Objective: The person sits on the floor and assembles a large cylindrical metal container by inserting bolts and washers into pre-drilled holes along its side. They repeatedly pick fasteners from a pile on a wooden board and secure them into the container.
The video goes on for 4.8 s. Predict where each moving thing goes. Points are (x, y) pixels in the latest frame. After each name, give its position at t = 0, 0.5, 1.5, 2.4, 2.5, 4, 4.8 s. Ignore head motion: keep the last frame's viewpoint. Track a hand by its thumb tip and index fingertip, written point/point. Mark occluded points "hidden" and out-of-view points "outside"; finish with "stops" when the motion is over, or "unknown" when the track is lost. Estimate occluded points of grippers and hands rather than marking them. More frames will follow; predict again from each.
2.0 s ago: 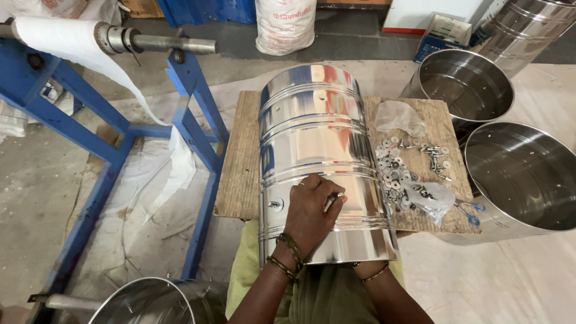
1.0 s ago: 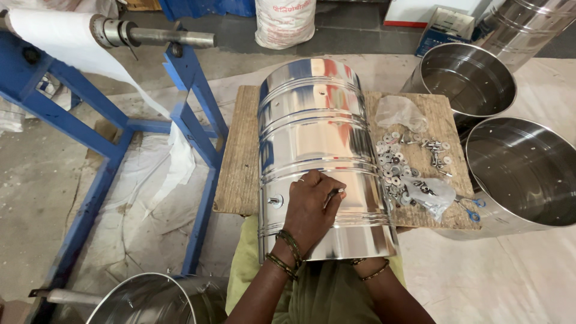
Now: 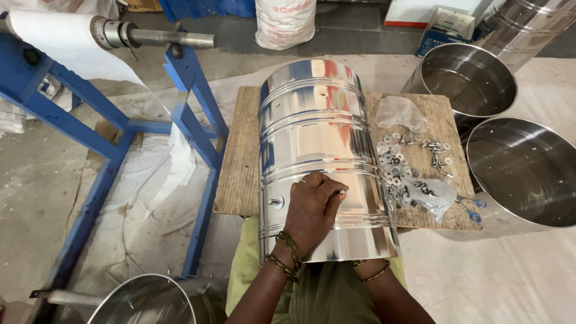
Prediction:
ribbed steel cylindrical container: (320, 159) (321, 160) (303, 162) (325, 168) (328, 160) (336, 149) (333, 147)
steel stud bolt with washer: (340, 193) (340, 193) (269, 199) (272, 212) stops
left hand: (340, 197)/(343, 190) (340, 198)/(342, 192) (272, 201)/(275, 195) (306, 232)/(298, 204) (349, 245)/(334, 201) (351, 234)/(321, 193) (350, 234)/(321, 193)
right hand: (353, 209)/(336, 208) (354, 208)/(337, 207) (374, 249)/(378, 214) (392, 248)/(400, 222) (405, 271)/(399, 225) (429, 175)/(424, 179) (401, 162)/(399, 162)

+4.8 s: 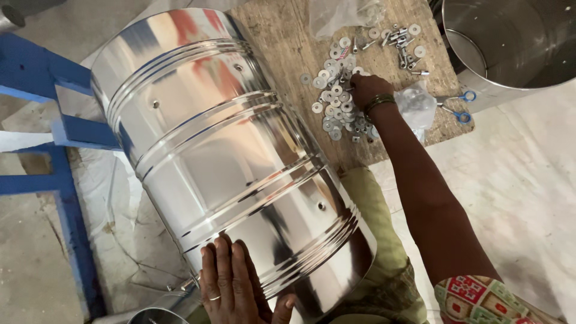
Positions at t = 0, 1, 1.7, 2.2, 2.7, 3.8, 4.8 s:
ribbed steel cylindrical container: (229, 162) (241, 181) (203, 212) (191, 231) (202, 229) (191, 229) (186, 232)
steel stud bolt: hidden hidden (258, 280) (241, 298) (242, 293) (243, 302) (236, 295)
flat metal washer: hidden hidden hidden hidden hidden (298, 237) (244, 278)
left hand: (287, 293)/(233, 249) (293, 292)/(237, 251) (271, 301)/(243, 268) (236, 307)/(240, 289) (244, 302)/(241, 285) (244, 311)/(240, 293) (240, 306)/(231, 302)
right hand: (353, 87)/(351, 86) (357, 89)/(358, 85) (289, 259)/(277, 252) (284, 259)/(281, 260) (370, 113)/(369, 117) (306, 244)/(289, 225) (264, 290)/(250, 268)

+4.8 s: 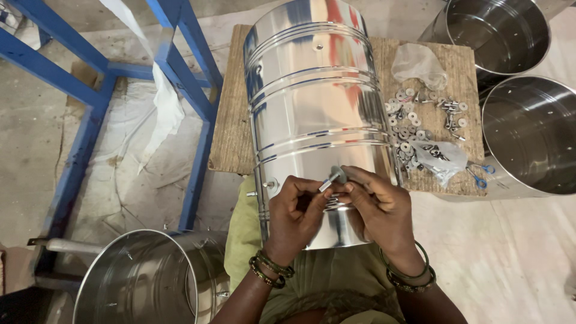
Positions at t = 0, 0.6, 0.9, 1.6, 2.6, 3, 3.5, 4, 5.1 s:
ribbed steel cylindrical container: (320, 121) (321, 122) (318, 121) (323, 121) (341, 114) (329, 123) (331, 116) (355, 110) (293, 144)
steel stud bolt: (326, 184) (318, 182) (323, 176) (336, 169) (341, 172) (328, 171) (346, 173) hidden hidden
left hand: (326, 194)/(319, 190) (320, 189)/(313, 179) (323, 182)/(318, 170) (347, 175)/(343, 161) (338, 177)/(349, 164) (331, 176)/(334, 161) (358, 183)/(354, 155) (354, 187)/(350, 162) (281, 221)/(284, 212)
right hand: (351, 187)/(346, 168) (352, 186)/(343, 166) (370, 175)/(364, 157) (372, 177)/(366, 160) (398, 192)/(396, 175) (395, 202)/(387, 201) (396, 198)/(391, 194) (449, 143)/(456, 133) (445, 129)/(444, 109)

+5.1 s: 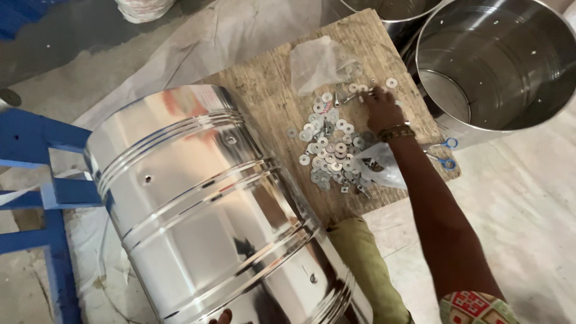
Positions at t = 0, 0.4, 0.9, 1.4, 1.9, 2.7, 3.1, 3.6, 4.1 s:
ribbed steel cylindrical container: (220, 221) (217, 217) (218, 216) (225, 212) (227, 212) (177, 315) outside (207, 263) (205, 260)
left hand: (243, 319)/(242, 306) (243, 317)/(243, 305) (242, 321)/(242, 310) (239, 320)/(241, 310) (241, 320)/(239, 306) outside outside outside outside
right hand: (373, 119)/(362, 97) (404, 110)/(397, 104) (366, 125)/(364, 121) (367, 125)/(368, 122) (358, 127)/(365, 122) outside (272, 314)/(267, 295) (268, 299)/(266, 281) (270, 299)/(268, 281)

